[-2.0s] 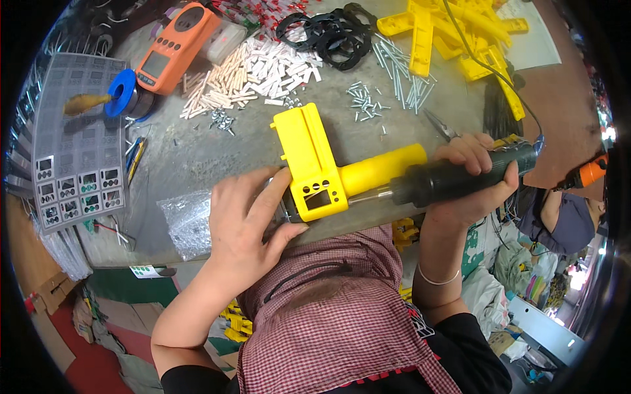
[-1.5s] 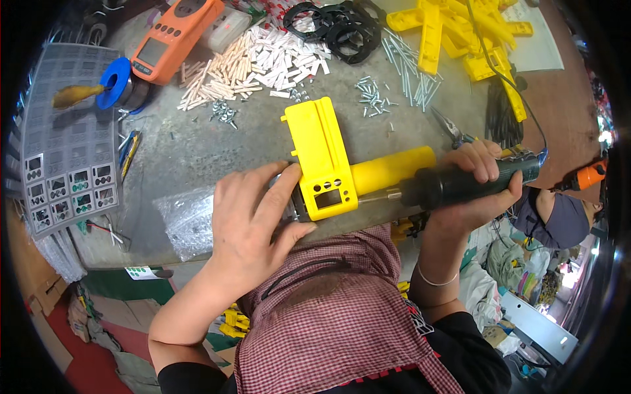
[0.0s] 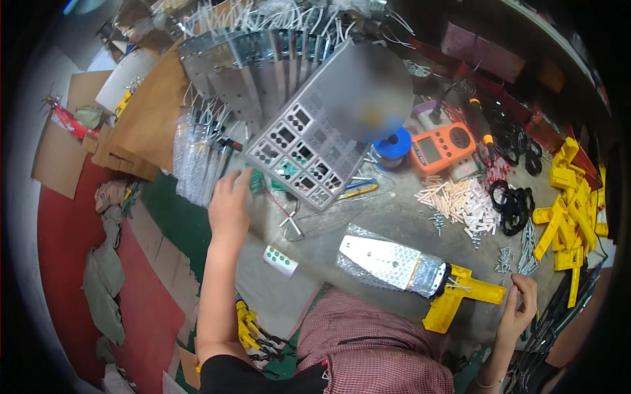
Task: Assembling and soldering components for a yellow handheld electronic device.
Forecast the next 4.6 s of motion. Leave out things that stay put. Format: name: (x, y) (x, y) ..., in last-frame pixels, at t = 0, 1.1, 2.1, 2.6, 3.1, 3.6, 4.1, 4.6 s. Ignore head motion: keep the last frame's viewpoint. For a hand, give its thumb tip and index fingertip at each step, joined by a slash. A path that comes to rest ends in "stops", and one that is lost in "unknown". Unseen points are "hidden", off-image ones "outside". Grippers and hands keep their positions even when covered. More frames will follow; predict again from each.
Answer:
green circuit board with heat sink: hidden (501, 313) (477, 311) (486, 305) (484, 297) (474, 298) (462, 299) (458, 294)
left hand: (239, 194)/(245, 171) (433, 293)/(442, 285) (434, 283)/(449, 253) (472, 295)/(464, 291) (463, 277)/(470, 272) (455, 276)/(464, 272) (444, 275)/(457, 275) (428, 278)/(441, 271)
right hand: (514, 289)/(515, 281) (490, 319)/(492, 315) (472, 326)/(473, 317) (486, 323)/(480, 312) (484, 313)/(491, 304) (478, 315)/(489, 307) (465, 323)/(476, 309) (469, 320)/(481, 303)

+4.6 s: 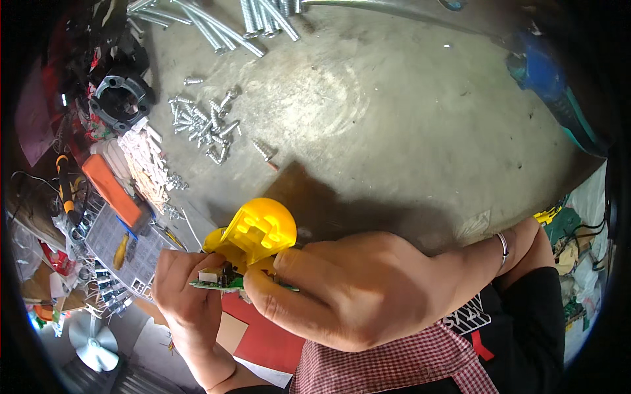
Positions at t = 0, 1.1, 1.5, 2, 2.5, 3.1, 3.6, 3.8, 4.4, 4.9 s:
yellow device housing with bubble-wrapped metal plate: (248, 239) (248, 239) (248, 239) (248, 239) (248, 239) (248, 239) (248, 239) (248, 239) (244, 234) (237, 250)
green circuit board with heat sink: (232, 283) (235, 288) (234, 285) (242, 263) hidden hidden hidden hidden (249, 265) (229, 253)
left hand: (219, 273)/(214, 257) (219, 281)/(215, 261) (219, 278)/(212, 264) (238, 256)/(221, 249) (221, 235)/(203, 231) (243, 242)/(229, 237) (220, 220)/(210, 220) (217, 218)/(209, 213) (309, 287)/(261, 274) (286, 275)/(243, 278)
right hand: (287, 298)/(258, 280) (292, 307)/(256, 287) (297, 302)/(257, 283) (283, 280)/(235, 267) (261, 245)/(239, 232) (257, 229)/(239, 222) (260, 231)/(243, 222) (255, 233)/(242, 227) (310, 274)/(282, 267) (297, 264)/(262, 260)

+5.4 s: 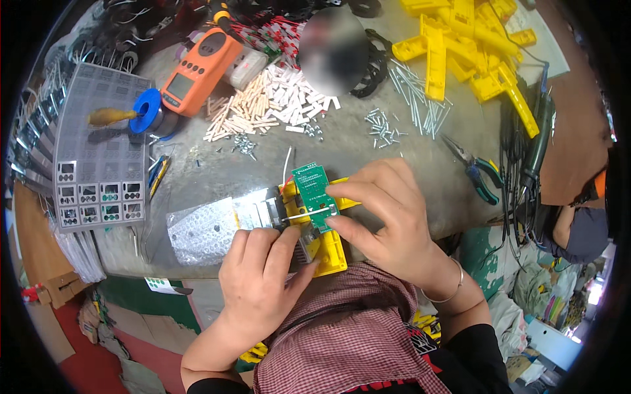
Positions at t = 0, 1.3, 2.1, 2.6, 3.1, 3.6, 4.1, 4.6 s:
black and orange soldering iron: (219, 12) outside (423, 153) (422, 160) (424, 160) (422, 162) (422, 161) (429, 159)
thin solder wire: hidden (181, 207) (189, 245) (188, 248) (189, 252) (162, 251) stops
left hand: (304, 262)/(296, 228) (244, 224)/(246, 211) (278, 240)/(286, 226) (276, 239)/(289, 225) (282, 241)/(297, 227) (277, 228)/(277, 209) (300, 226)/(306, 220) (299, 226)/(306, 217)
right hand: (337, 217)/(339, 195) outside (437, 131)/(418, 138) (433, 140)/(419, 143) (435, 140)/(419, 144) (434, 140)/(419, 143) (433, 142)/(418, 144) (439, 138)/(423, 141)

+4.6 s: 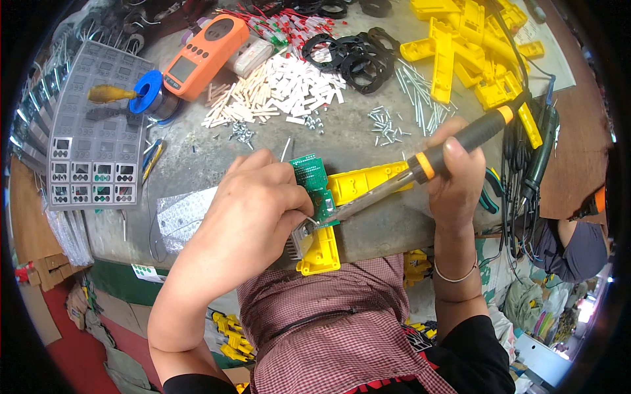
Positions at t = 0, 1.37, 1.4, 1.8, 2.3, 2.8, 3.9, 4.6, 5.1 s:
black and orange soldering iron: (432, 161) (439, 167) (439, 167) (440, 168) (442, 168) (444, 167) (444, 158) (433, 141) (432, 142)
left hand: (294, 219)/(301, 211) (291, 221)/(305, 210) (290, 221)/(304, 210) (291, 222)/(303, 212) (282, 223)/(300, 218) (281, 161)/(275, 137) (307, 215)/(310, 205) stops
right hand: (443, 138)/(427, 141) (458, 149)/(439, 146) (458, 149)/(439, 146) (459, 149)/(442, 147) (462, 151)/(445, 149) (459, 145)/(441, 143) (455, 135)/(437, 138) (440, 114)/(429, 125) (441, 119)/(432, 127)

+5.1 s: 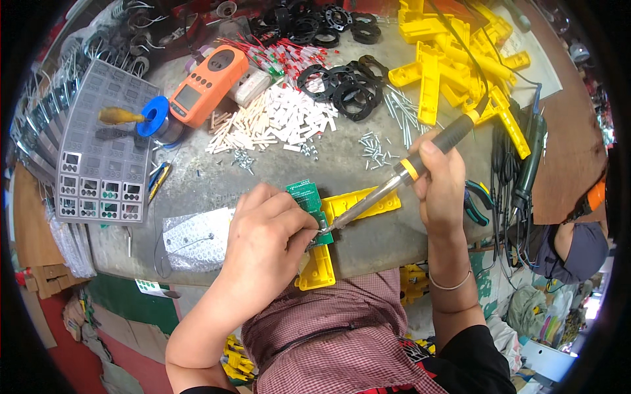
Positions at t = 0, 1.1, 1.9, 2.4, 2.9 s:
black and orange soldering iron: (416, 164) (428, 164) (448, 104) (239, 17) (228, 19)
left hand: (304, 233)/(307, 225) (306, 234)/(309, 227) (314, 273)/(310, 231) (315, 264)/(310, 240) (291, 253)/(277, 219)
right hand: (425, 141)/(417, 149) (440, 140)/(428, 149) (471, 80)/(456, 86) (239, 35)/(231, 12) (530, 136)/(532, 128)

